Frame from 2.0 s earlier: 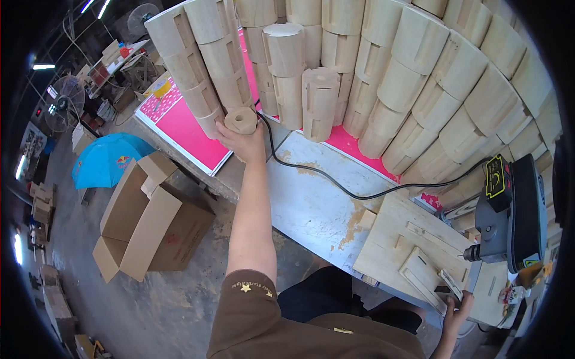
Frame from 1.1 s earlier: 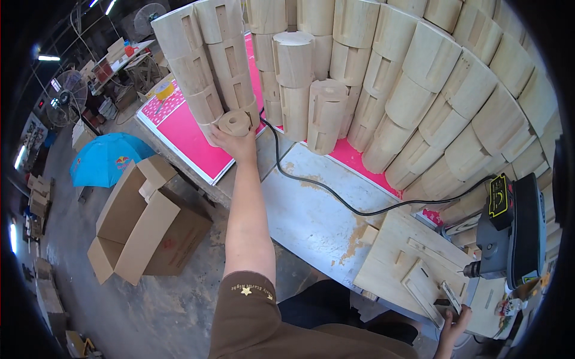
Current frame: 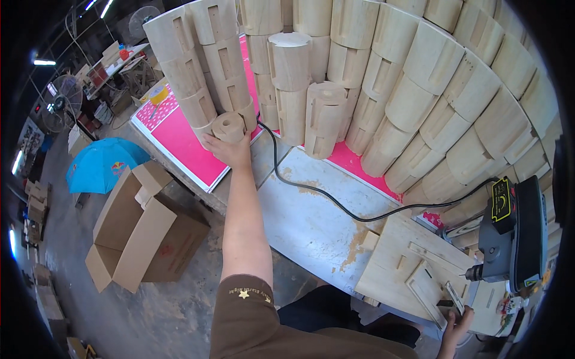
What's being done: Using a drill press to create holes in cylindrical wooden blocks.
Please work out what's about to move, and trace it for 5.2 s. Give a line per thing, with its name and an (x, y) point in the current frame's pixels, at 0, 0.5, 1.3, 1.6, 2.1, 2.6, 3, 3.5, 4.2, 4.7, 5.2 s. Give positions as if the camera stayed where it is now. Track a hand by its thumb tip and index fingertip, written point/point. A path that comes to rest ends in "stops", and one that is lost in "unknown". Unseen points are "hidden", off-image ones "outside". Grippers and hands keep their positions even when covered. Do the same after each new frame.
left hand: (249, 131)/(203, 135) (246, 128)/(200, 132) (279, 127)/(271, 109) (250, 96)/(208, 87) (255, 101)/(209, 91) (254, 102)/(214, 94) (252, 103)/(221, 90) (261, 136)/(261, 123) (251, 133)/(256, 115) (251, 129)/(252, 113) (264, 158)/(266, 141)

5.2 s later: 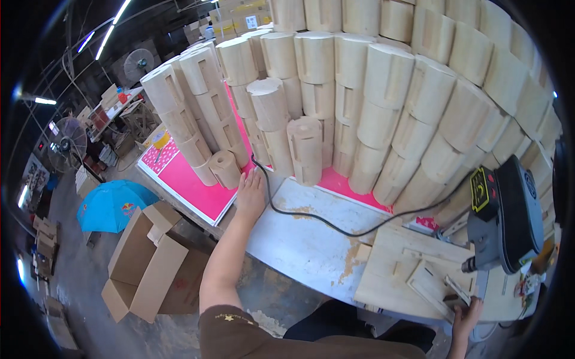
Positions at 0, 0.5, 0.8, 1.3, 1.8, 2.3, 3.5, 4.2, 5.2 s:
cylindrical wooden block: (305, 139) (305, 139) (303, 137) (299, 139) (404, 279) (411, 300) (451, 294) (443, 270) (431, 265)
wooden sliding jig with guide bar: (440, 290) (437, 285) (437, 285) (435, 284) (432, 294) (435, 302) (452, 295) (449, 275) (441, 272)
left hand: (260, 189)/(259, 174) (309, 159)/(281, 144) (321, 142)/(283, 136) (315, 137)/(281, 141) (403, 263)/(398, 237) (422, 285)/(417, 270) (424, 286)/(424, 280) (414, 290)/(419, 263) (404, 277)/(406, 261)
right hand: (459, 307)/(472, 297) (457, 300)/(470, 290) (455, 301)/(469, 291) (453, 300)/(467, 289) (455, 300)/(465, 290) (456, 298)/(465, 287) (460, 297)/(471, 287) (460, 275)/(468, 262) (529, 195)/(525, 197)

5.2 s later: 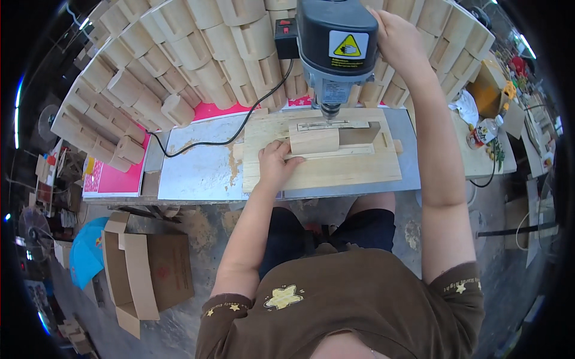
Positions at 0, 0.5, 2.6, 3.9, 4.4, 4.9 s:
cylindrical wooden block: (314, 136) (317, 133) (324, 138) (286, 168) (330, 155) (313, 135)
wooden sliding jig with guide bar: (341, 142) (346, 136) (352, 142) (338, 164) (354, 160) (336, 139)
drill press feed lever with red knob: (375, 45) (376, 92) (376, 54) (372, 56) stops
left hand: (301, 160)/(294, 145) (302, 156)/(294, 144) (314, 160)/(303, 142) (269, 156)/(268, 170) (317, 171)/(304, 159) (304, 163)/(289, 139)
right hand: (372, 17)/(378, 25) (383, 110)/(381, 102) (366, 28)/(374, 42) (362, 153)/(363, 141) (364, 152)/(364, 137) (347, 133)/(349, 117)

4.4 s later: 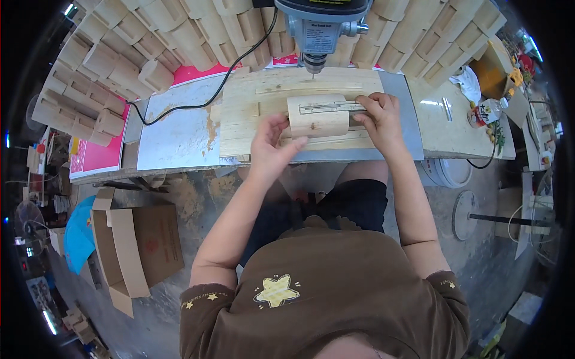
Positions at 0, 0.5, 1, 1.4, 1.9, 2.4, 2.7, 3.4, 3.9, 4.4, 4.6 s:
cylindrical wooden block: (318, 117) (301, 95) (300, 96) (297, 97) (300, 96) (321, 95) (320, 95) (319, 96) (318, 94) (269, 114) (227, 126)
wooden sliding jig with guide bar: (346, 124) (326, 101) (330, 102) (327, 101) (330, 101) (350, 100) (350, 100) (348, 101) (348, 100) (331, 116) (326, 122)
drill press feed lever with red knob: (368, 11) (368, 11) (373, 4) (378, 28) (367, 56) (374, 4) (378, 15) (368, 52) (368, 4) stops
left hand: (302, 134)/(290, 120) (290, 126)/(275, 99) (284, 124)/(276, 101) (282, 121)/(275, 104) (281, 120)/(276, 102) (302, 119)/(294, 97) (302, 120)/(294, 98) (302, 120)/(294, 99) (303, 115)/(296, 98) (256, 133)/(249, 121) (213, 130)/(213, 132)
right hand: (357, 116)/(358, 99) (340, 95)/(342, 77) outside (387, 23)/(389, 22) (357, 81)/(357, 76) outside outside (369, 77)/(366, 75) outside (364, 105)/(363, 92) (363, 114)/(362, 101)

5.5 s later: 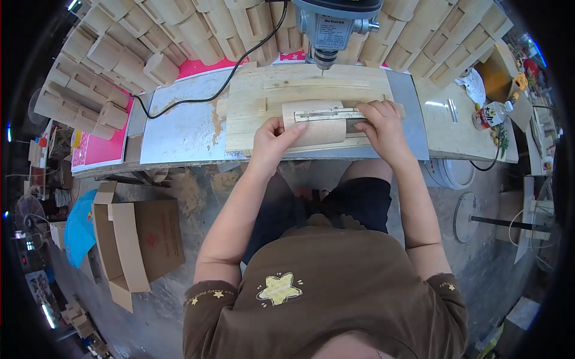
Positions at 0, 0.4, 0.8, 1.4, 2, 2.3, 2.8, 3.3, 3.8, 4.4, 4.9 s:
cylindrical wooden block: (314, 124) (322, 105) (309, 92) (305, 92) (307, 91) (307, 92) (330, 91) (330, 91) (328, 92) (329, 91) (225, 112)
wooden sliding jig with guide bar: (341, 128) (350, 112) (337, 99) (335, 98) (337, 99) (337, 99) (357, 98) (357, 100) (356, 100) (359, 98) (340, 120)
drill press feed lever with red knob: (378, 9) (378, 9) (378, 9) (382, 5) (381, 47) (377, 53) (384, 8) (385, 46) (381, 49) outside outside
left hand: (301, 125)/(294, 127) (312, 141)/(296, 108) (294, 119)/(283, 96) (293, 119)/(285, 97) (290, 119)/(284, 96) (289, 118)/(285, 98) (311, 117)/(302, 95) (309, 118)/(301, 97) (309, 118)/(300, 96) (318, 112)/(306, 96) (221, 123)/(210, 109)
right hand: (360, 124)/(359, 106) (364, 107)/(364, 87) (349, 93)/(350, 73) outside (383, 70)/(379, 64) (372, 76)/(369, 67) outside (386, 63)/(384, 65) (378, 69)/(377, 65) (384, 16)/(380, 11) (377, 115)/(376, 102)

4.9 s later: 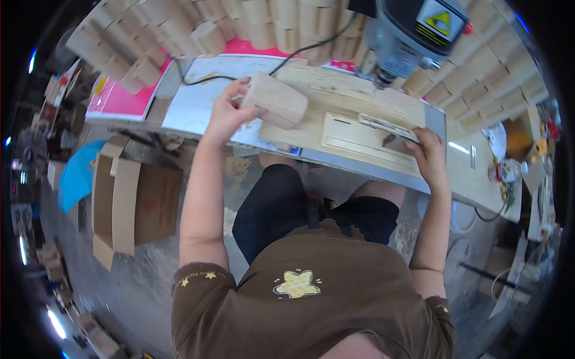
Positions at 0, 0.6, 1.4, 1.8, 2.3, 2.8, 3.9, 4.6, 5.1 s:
cylindrical wooden block: (274, 101) (192, 110) (129, 59) stops
cylindrical wooden block: (208, 39) (208, 39) (208, 39) (208, 39) (211, 39) (211, 40) (309, 121) (339, 135) (355, 141)
wooden sliding jig with guide bar: (373, 139) (361, 143) (369, 150) (370, 149) (366, 146) (361, 144) (361, 139) (368, 146) (378, 149)
left hand: (262, 110)/(254, 94) (209, 119)/(186, 110) (141, 62)/(127, 70) (143, 64)/(123, 75) (230, 43)/(202, 48) (226, 39)/(199, 43) (304, 141)/(315, 99) (338, 154)/(357, 107) (339, 176)/(326, 140)
right hand: (408, 144)/(411, 132) (399, 150)/(405, 136) (408, 162)/(412, 147) (407, 163)/(412, 148) (405, 161)/(410, 145) (399, 159)/(405, 142) (394, 148)/(400, 133) stops

